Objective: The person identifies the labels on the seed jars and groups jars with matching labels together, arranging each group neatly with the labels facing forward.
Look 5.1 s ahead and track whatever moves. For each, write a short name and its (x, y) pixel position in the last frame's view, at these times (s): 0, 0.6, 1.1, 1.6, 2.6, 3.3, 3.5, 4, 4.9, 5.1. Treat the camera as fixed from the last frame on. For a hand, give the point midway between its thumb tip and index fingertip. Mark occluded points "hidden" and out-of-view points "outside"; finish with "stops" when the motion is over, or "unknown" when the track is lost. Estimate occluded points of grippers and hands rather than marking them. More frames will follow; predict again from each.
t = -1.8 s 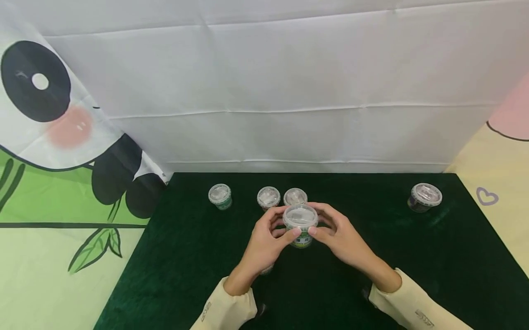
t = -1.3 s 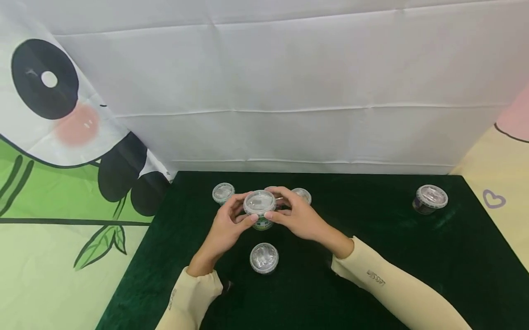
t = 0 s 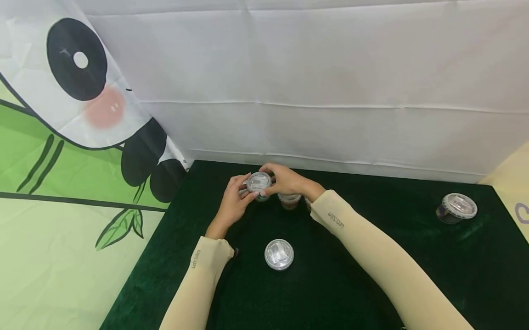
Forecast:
left hand: (247, 183) (248, 185) (250, 187) (250, 188) (224, 187) (230, 187) (232, 185) (248, 184) (335, 211) (357, 219)
right hand: (253, 181) (253, 186) (254, 186) (253, 185) (293, 188) (330, 194) (358, 196) (411, 209) (456, 219) (459, 220)

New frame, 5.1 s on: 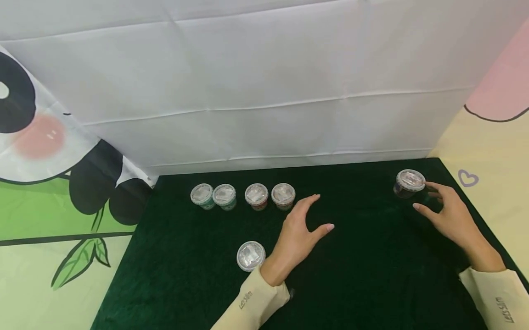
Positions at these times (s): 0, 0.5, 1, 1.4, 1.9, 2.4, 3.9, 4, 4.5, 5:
purple-label seed jar with clear lid: (409, 183) (409, 183) (409, 183) (409, 183) (409, 183) (406, 183) (351, 211) (346, 213) (332, 223) (322, 226)
left hand: (318, 209) (358, 208) (363, 201) (374, 196) (382, 190) (391, 189) (343, 206) (338, 208) (319, 216) (309, 217)
right hand: (411, 194) (413, 191) (416, 190) (414, 188) (411, 184) (408, 183) (356, 208) (350, 208) (335, 213) (324, 213)

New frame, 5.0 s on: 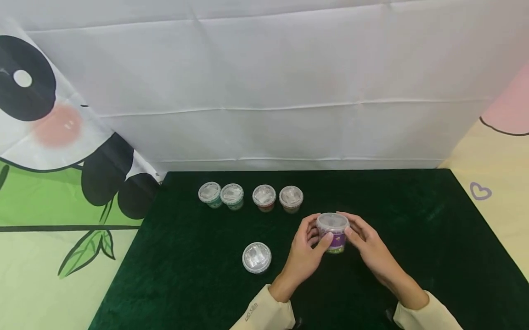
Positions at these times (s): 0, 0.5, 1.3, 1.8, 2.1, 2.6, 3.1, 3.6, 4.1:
purple-label seed jar with clear lid: (332, 232) (326, 232) (323, 228) (324, 224) (323, 223) (323, 226) (318, 235) (306, 240) (290, 244)
left hand: (318, 222) (312, 225) (308, 218) (309, 212) (309, 212) (309, 217) (305, 225) (293, 233) (280, 236)
right hand: (333, 218) (326, 220) (322, 215) (324, 210) (325, 210) (323, 214) (319, 225) (306, 230) (289, 236)

